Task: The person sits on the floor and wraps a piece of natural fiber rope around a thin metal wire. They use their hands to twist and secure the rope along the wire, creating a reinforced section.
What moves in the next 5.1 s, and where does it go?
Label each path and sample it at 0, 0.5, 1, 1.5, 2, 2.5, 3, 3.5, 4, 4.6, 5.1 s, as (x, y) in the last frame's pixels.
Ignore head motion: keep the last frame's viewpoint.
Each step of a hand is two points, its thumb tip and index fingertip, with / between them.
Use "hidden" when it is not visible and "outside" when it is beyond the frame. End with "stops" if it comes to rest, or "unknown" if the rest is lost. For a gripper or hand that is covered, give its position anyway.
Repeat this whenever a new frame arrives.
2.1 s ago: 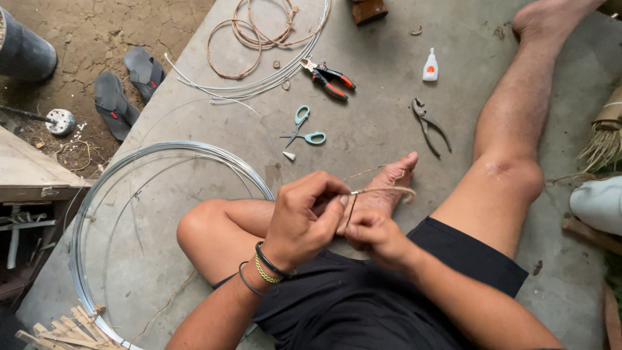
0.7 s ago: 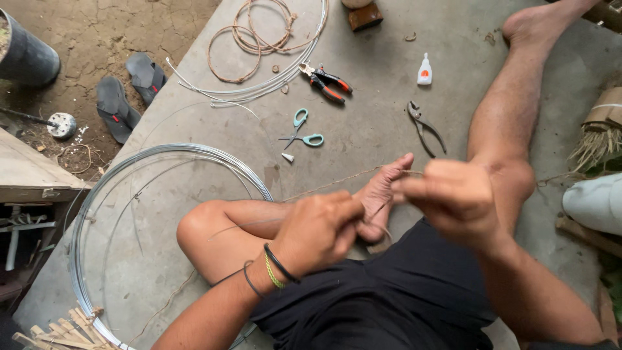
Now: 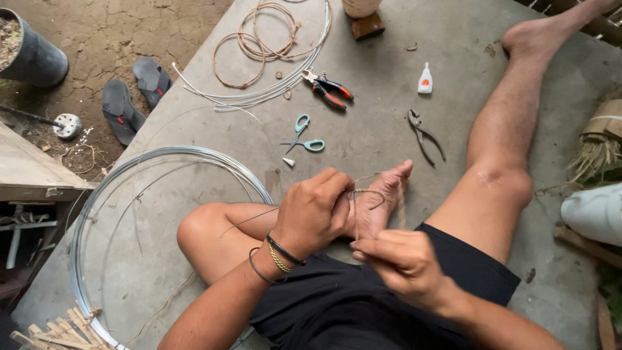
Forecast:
thin wire partly wrapped in rope: (357, 192) (381, 230) (355, 206) (351, 190) (362, 198) (336, 183) (335, 186) (377, 244) (332, 181) (371, 236) (331, 187)
natural fiber rope: (356, 226) (368, 182) (368, 231) (370, 222) (350, 219) (358, 222) (356, 233) (380, 195) (331, 225) (361, 189) (337, 234)
left hand: (345, 194)/(348, 188) (361, 233)/(365, 227) (337, 210)/(340, 204) (335, 198)/(335, 192) (349, 208)/(355, 200) (324, 186)/(318, 187) (322, 187)/(322, 185) (360, 248)/(361, 240) (319, 186)/(320, 182) (350, 242)/(351, 234) (319, 191)/(317, 189)
right hand: (367, 259)/(360, 249) (352, 215)/(348, 218) (389, 263)/(387, 251) (395, 254)/(391, 240) (352, 243)/(348, 236) (385, 261)/(380, 247) (377, 268)/(371, 256) (394, 160)/(391, 155) (339, 266)/(332, 257) (362, 174)/(357, 169) (351, 270)/(346, 261)

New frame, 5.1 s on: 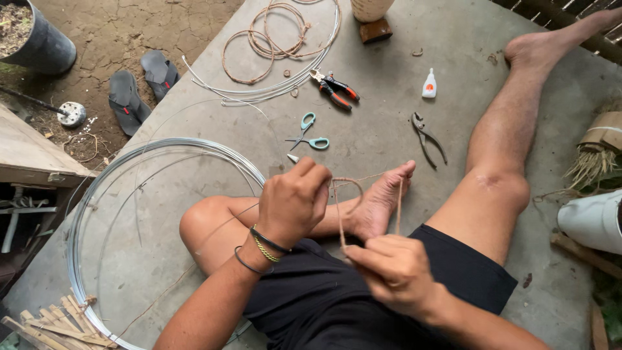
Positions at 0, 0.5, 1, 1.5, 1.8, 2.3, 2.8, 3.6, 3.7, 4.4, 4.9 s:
thin wire partly wrapped in rope: (338, 180) (379, 232) (344, 178) (374, 223) (345, 187) (366, 222) (362, 191) (377, 215) (363, 202) (362, 219) (349, 180)
natural fiber rope: (341, 227) (365, 189) (343, 225) (361, 193) (331, 215) (383, 204) (345, 214) (364, 207) (350, 211) (374, 195) (337, 211)
left hand: (326, 183)/(324, 181) (359, 237)/(361, 230) (333, 181)/(332, 178) (352, 232)/(357, 224) (332, 191)/(333, 188) (355, 226)/(352, 220) (347, 193)/(349, 188) (358, 221)/(361, 215) (347, 205)/(349, 200) (346, 223)/(347, 217) (333, 189)/(336, 183)
right hand: (354, 263)/(350, 252) (368, 173)/(363, 170) (358, 264)/(350, 253) (361, 177)/(356, 175) (326, 235)/(319, 240) (404, 191)/(400, 180) (332, 233)/(328, 232) (346, 199)/(343, 202) (340, 226)/(331, 223) (394, 181)/(393, 170) (342, 240)/(332, 234)

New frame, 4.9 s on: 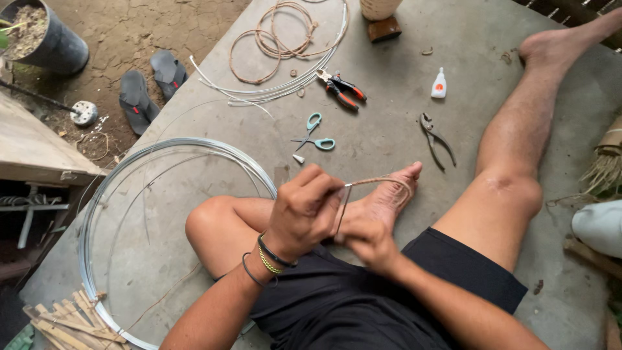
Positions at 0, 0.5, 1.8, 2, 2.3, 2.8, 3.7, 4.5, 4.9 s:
thin wire partly wrapped in rope: (353, 184) (356, 232) (386, 223) (354, 182) (340, 188) (379, 219) (379, 229) (369, 195) (363, 197)
natural fiber rope: (342, 213) (395, 209) (367, 190) (336, 218) (365, 232) (369, 206) (367, 209) (355, 242) (348, 236)
left hand: (337, 193)/(340, 186) (341, 232)/(345, 228) (361, 235)/(368, 226) (340, 189)/(342, 184) (326, 195)/(325, 192) (358, 231)/(363, 221) (359, 241)/(364, 228) (349, 200)/(362, 189) (351, 203)/(358, 196)
right hand: (346, 242)/(336, 236) (433, 197)/(431, 186) (367, 174)/(361, 170) (340, 244)/(335, 243) (398, 269)/(389, 255) (359, 206)/(348, 204) (366, 195)/(361, 197) (351, 283)/(349, 274) (346, 267)/(345, 261)

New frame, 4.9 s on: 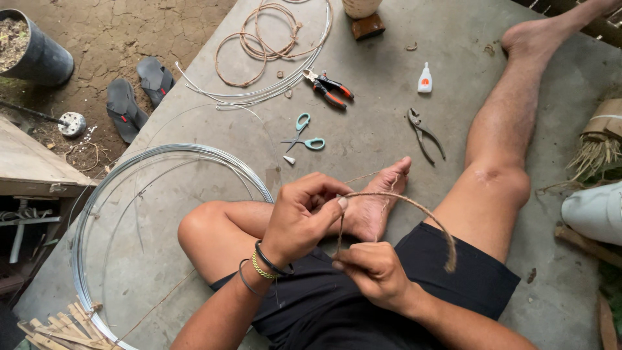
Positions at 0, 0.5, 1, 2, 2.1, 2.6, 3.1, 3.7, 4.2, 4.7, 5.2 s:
thin wire partly wrapped in rope: (352, 194) (336, 186) (346, 218) (344, 212) (344, 212) (344, 206) (344, 213) (364, 241) (360, 210) (327, 191) (341, 211)
natural fiber rope: (340, 233) (344, 209) (344, 181) (344, 181) (344, 181) (344, 181) (344, 181) (344, 181) (344, 181) (336, 223) (330, 241)
left hand: (339, 201)/(346, 193) (327, 188)/(326, 186) (333, 220)/(328, 226) (327, 211)/(322, 228) (325, 211)/(320, 227) (322, 206)/(320, 221) (327, 212)/(317, 228) (362, 240)/(348, 249) (345, 211)/(341, 226) (312, 198)/(323, 203) (324, 220)/(336, 215)
right hand: (339, 265)/(338, 259) (371, 240)/(370, 221) (376, 222)/(368, 218) (399, 209)/(386, 211) (402, 212)/(389, 208) (394, 212)/(395, 210) (394, 220)/(385, 217) (367, 246)/(362, 248) (374, 240)/(389, 230) (344, 241)/(335, 230) (335, 271)/(327, 258)

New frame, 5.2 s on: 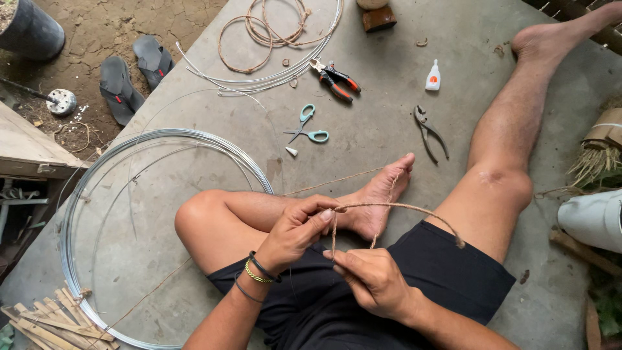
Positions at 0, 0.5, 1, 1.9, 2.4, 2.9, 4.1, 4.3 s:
thin wire partly wrapped in rope: (346, 206) (305, 149) (309, 142) (305, 150) (308, 147) (323, 152) (336, 141) (325, 145)
natural fiber rope: (333, 236) (324, 199) (334, 193) (327, 200) (328, 199) (356, 200) (329, 197) (324, 203)
left hand: (328, 214)/(340, 210) (289, 175)/(296, 168) (293, 157)/(297, 149) (289, 172)/(297, 166) (295, 159)/(297, 150) (309, 157)/(311, 155) (321, 153)/(322, 153) (312, 154)/(314, 153)
right hand: (337, 267)/(330, 253) (347, 246)/(339, 230) (353, 235)/(350, 219) (346, 245)/(341, 230) (352, 235)/(345, 227) (384, 240)/(383, 231) (330, 237)/(325, 231) (328, 243)/(325, 237)

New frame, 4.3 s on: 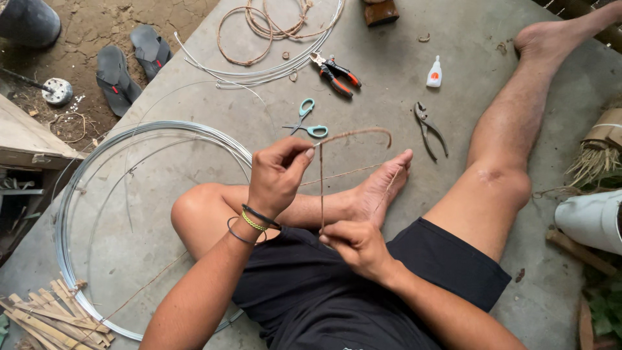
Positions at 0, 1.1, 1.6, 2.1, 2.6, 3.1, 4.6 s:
thin wire partly wrapped in rope: (324, 141) (335, 152) (352, 163) (345, 175) (402, 216) (384, 188) (359, 201)
natural fiber rope: (322, 199) (330, 211) (414, 172) (424, 147) (363, 175) (369, 168) (409, 197)
left hand: (310, 150)/(312, 149) (323, 158)/(323, 155) (338, 169)/(342, 163) (331, 184)/(336, 178) (374, 220)/(388, 212) (367, 197)/(371, 193) (345, 207)/(345, 197)
right hand: (325, 240)/(322, 234) (333, 256)/(333, 248) (444, 172)/(446, 167) (458, 126)/(466, 120) (354, 169)/(348, 169) (339, 216)/(336, 192) (452, 186)/(453, 183)

